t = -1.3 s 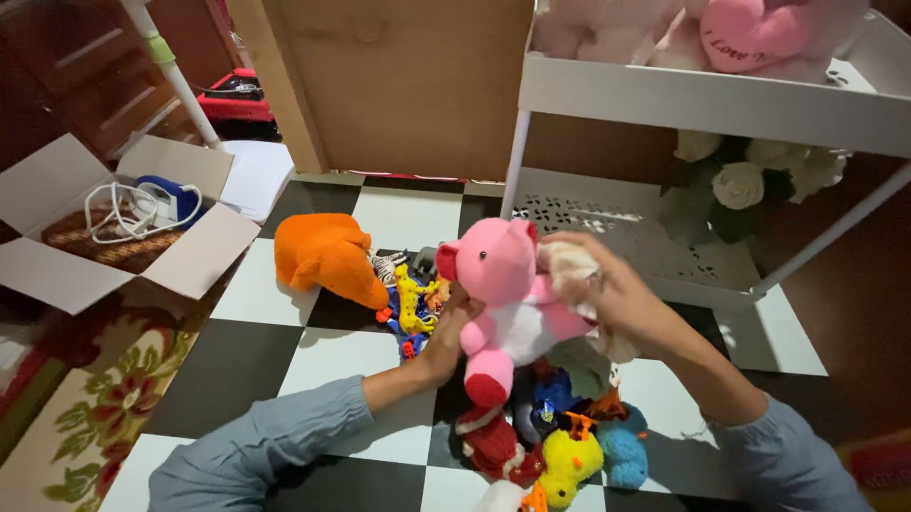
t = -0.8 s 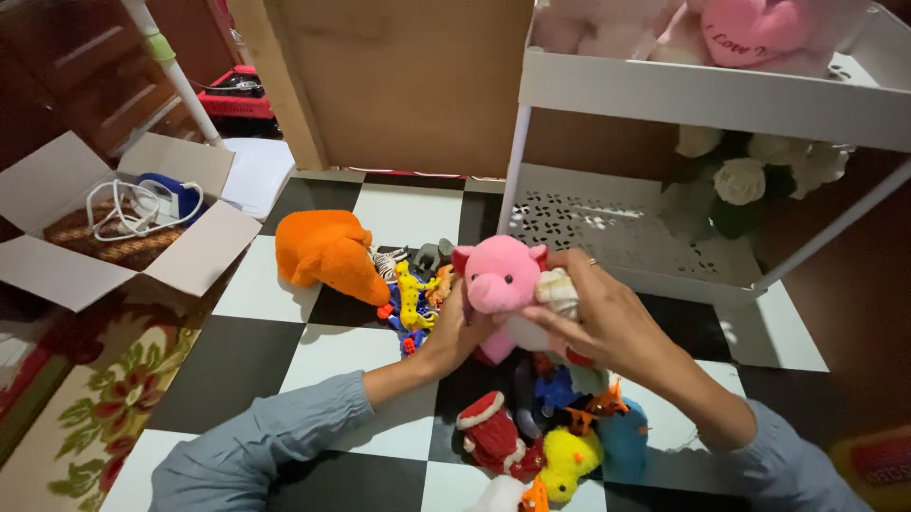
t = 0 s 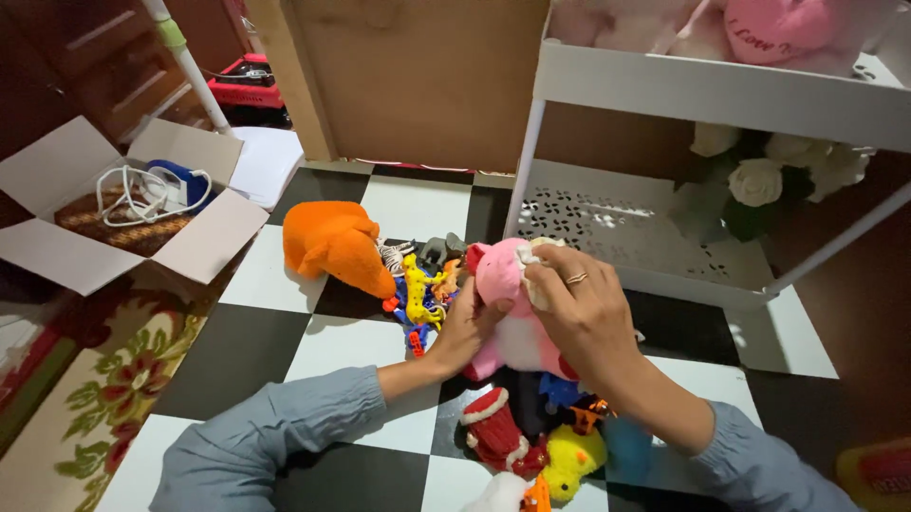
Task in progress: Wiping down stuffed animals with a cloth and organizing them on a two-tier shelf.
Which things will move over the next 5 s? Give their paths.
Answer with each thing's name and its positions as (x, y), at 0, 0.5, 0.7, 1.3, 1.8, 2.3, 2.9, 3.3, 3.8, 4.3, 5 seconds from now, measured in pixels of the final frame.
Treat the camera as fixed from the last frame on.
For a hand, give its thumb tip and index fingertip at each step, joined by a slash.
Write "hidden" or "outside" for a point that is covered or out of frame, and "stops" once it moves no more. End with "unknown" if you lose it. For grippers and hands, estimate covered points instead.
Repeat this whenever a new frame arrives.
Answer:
white wiping cloth: (538, 273) (566, 273) (536, 252) (553, 282) (549, 275) (557, 281) (534, 268) (539, 276) (561, 266) (547, 258) (549, 264)
left hand: (506, 301)/(505, 283) (508, 302)/(504, 284) (511, 307)/(505, 286) (512, 309)/(503, 290) (514, 317)/(503, 292) (517, 314)/(504, 294) (514, 314)/(500, 277) (516, 313)/(501, 273) (518, 316)/(503, 276) (526, 320)/(509, 278) (537, 330)/(489, 248)
right hand: (533, 292)/(532, 272) (560, 293)/(565, 273) (539, 285)/(534, 264) (547, 308)/(546, 287) (546, 295)/(532, 270) (553, 298)/(559, 278) (535, 302)/(534, 271) (548, 299)/(545, 277) (567, 285)/(570, 265) (562, 297)/(557, 277) (556, 306)/(553, 285)

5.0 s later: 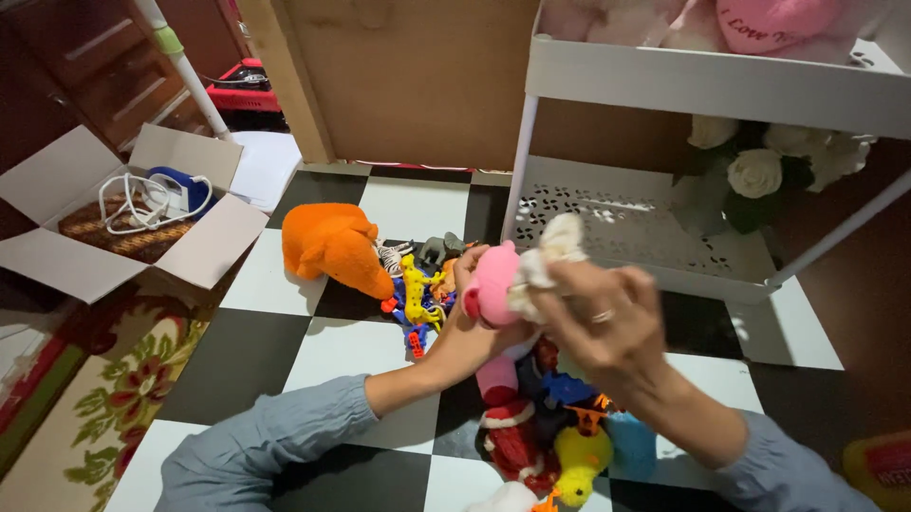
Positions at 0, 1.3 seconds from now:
right hand: (553, 306)/(549, 285) (542, 304)/(518, 283)

